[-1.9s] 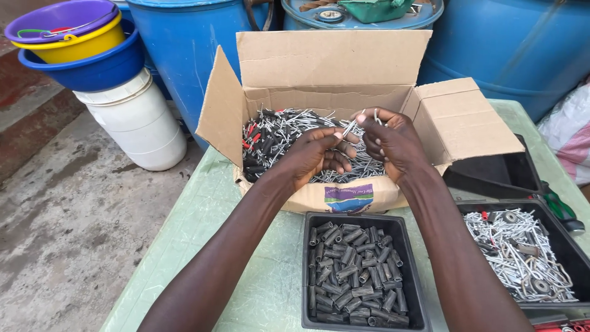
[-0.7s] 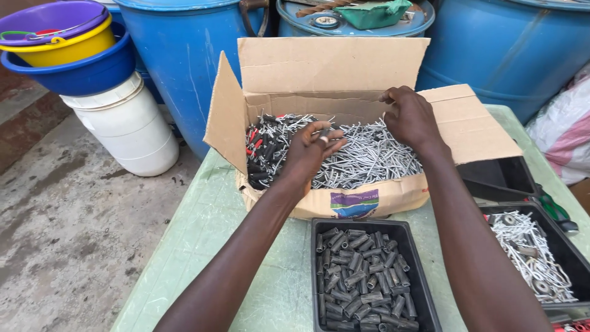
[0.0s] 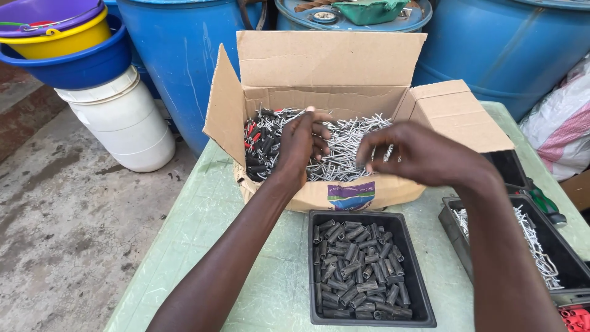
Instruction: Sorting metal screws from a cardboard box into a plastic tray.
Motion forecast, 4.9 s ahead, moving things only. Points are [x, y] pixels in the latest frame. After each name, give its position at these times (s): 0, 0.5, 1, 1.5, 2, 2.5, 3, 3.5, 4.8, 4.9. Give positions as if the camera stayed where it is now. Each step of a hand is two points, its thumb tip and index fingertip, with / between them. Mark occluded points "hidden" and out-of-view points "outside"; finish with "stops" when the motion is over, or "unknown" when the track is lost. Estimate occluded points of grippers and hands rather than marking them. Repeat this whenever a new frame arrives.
black plastic sleeve: hidden hidden hidden hidden hidden hidden [345, 129] [328, 121] [336, 138] [339, 137]
bunch of silver screws: hidden hidden hidden hidden hidden hidden hidden [371, 152] [376, 127] [372, 130]
left hand: [311, 109]/[332, 120] [292, 109]/[297, 106] [305, 116]/[303, 108] [311, 126]/[310, 110] [306, 128]/[310, 112] [319, 126]/[320, 108] [346, 133]/[348, 123] [319, 117]/[335, 118] [334, 126]/[348, 136] [339, 130]/[349, 141]
right hand: [369, 171]/[361, 170] [341, 134]/[339, 135] [339, 130]/[344, 131] [340, 129]/[346, 130] [327, 136]/[326, 138] [360, 128]/[358, 127] [351, 134]/[350, 134] [354, 141]/[348, 127] [368, 116]/[362, 125] [362, 122]/[358, 133]

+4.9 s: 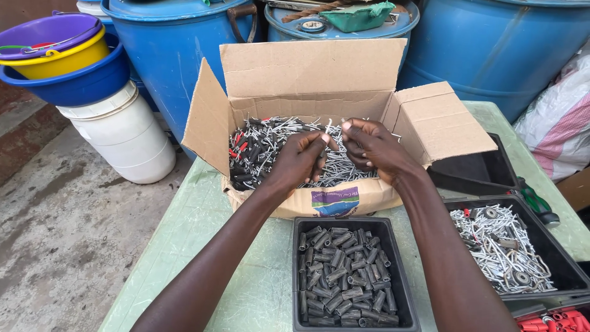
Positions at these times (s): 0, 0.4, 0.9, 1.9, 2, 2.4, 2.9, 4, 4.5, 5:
black plastic sleeve: [324, 144] [321, 140] [318, 136] [321, 134] [321, 133] [321, 133] hidden [343, 134] [357, 145] hidden
bunch of silver screws: [355, 136] [373, 119] [395, 121] hidden hidden hidden hidden hidden hidden hidden
single dark metal screw: hidden hidden hidden hidden hidden [360, 129] [512, 175] hidden hidden hidden
left hand: [323, 138]/[334, 147] [329, 144]/[338, 149] [316, 141]/[317, 127] [316, 135]/[324, 129] [316, 136]/[323, 129] [315, 135]/[322, 130] [329, 137]/[329, 138] [335, 143]/[336, 129] [325, 134]/[331, 133] [288, 124]/[299, 121]
right hand: [345, 129]/[341, 140] [360, 111]/[353, 120] [398, 100]/[387, 106] [344, 135]/[341, 131] [346, 135]/[344, 129] [361, 133]/[362, 127] [532, 165]/[520, 165] [342, 140]/[343, 126] [361, 152]/[354, 138] [354, 186]/[343, 175]

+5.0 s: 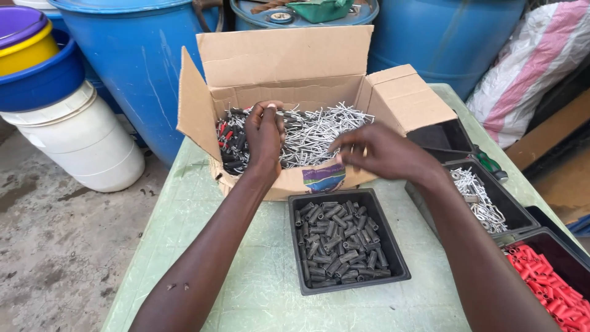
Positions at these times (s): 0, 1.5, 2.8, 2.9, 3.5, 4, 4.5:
black plastic sleeve: hidden [322, 101] [322, 118] [321, 116] [322, 117] [319, 114] [323, 116]
left hand: [272, 109]/[283, 105] [295, 112]/[288, 99] [317, 124]/[320, 126] [315, 123]/[319, 125] [319, 123]/[325, 127] [316, 130]/[320, 118] [323, 127]/[327, 128]
right hand: [342, 159]/[330, 152] [330, 107]/[321, 99] [333, 108]/[326, 108] [333, 107]/[323, 106] [329, 116]/[324, 108] [321, 122]/[320, 106] [332, 108]/[327, 107]

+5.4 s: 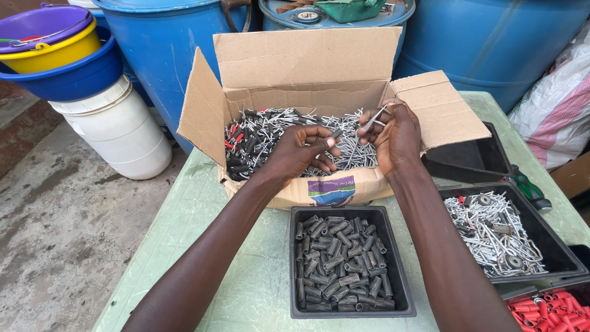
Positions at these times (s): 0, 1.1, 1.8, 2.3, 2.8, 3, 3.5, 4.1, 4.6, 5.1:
black plastic sleeve: [336, 135] [335, 137] [334, 133] [333, 137] [326, 132] [316, 118] [320, 119] [322, 126] [329, 130] hidden
bunch of silver screws: [375, 118] [381, 115] [360, 121] [360, 120] [380, 110] [384, 109] [379, 123] [378, 105] hidden hidden
left hand: [335, 143]/[339, 141] [335, 143]/[341, 143] [335, 142]/[340, 139] [338, 139]/[343, 142] [328, 132]/[335, 137] [317, 123]/[325, 124] [320, 125]/[328, 120] [323, 129]/[331, 130] [331, 139]/[336, 129] [325, 136]/[334, 130]
right hand: [387, 104]/[384, 104] [399, 100]/[386, 107] [336, 124]/[340, 128] [337, 124]/[336, 126] [360, 105]/[355, 106] [370, 102]/[361, 101] [390, 101]/[380, 104] [384, 90]/[377, 79] [333, 136]/[325, 120] [373, 193]/[357, 187]

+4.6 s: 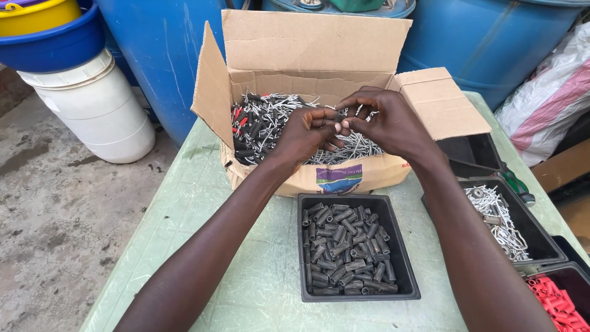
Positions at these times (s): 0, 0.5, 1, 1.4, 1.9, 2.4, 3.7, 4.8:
black plastic sleeve: hidden hidden hidden hidden [306, 109] [306, 107] [364, 143] hidden
left hand: [341, 129]/[346, 119] [337, 125]/[345, 120] [298, 88]/[302, 88] [275, 79]/[273, 75] [280, 87]/[280, 80] [294, 114]/[306, 94] [304, 115]/[315, 107] [298, 103]/[306, 90]
right hand: [346, 126]/[339, 109] [387, 183]/[370, 177] [378, 150]/[370, 148] [315, 110]/[306, 109] [304, 123]/[305, 113] [305, 109]/[303, 101] [367, 143]/[354, 145] [352, 99]/[348, 95]

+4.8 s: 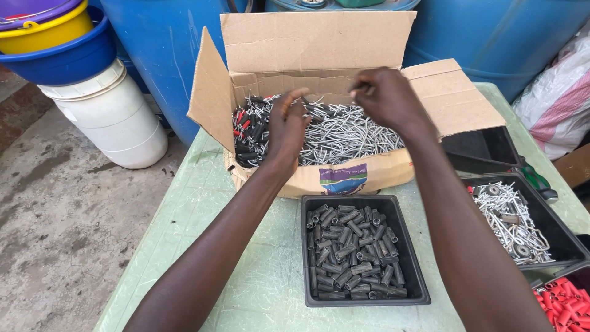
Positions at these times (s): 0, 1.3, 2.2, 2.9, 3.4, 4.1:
black sleeve with several silver screws: hidden [340, 104] [327, 110] [341, 122] [340, 120] [338, 117]
left hand: [300, 106]/[308, 92] [340, 110]/[342, 105] [332, 111]/[338, 115] [342, 123]/[348, 125] [338, 121]/[345, 121] [338, 121]/[345, 119]
right hand: [356, 99]/[351, 95] [346, 117]/[344, 110] [349, 107]/[346, 97] [345, 106]/[344, 107] [359, 100]/[356, 101] [350, 102]/[350, 105]

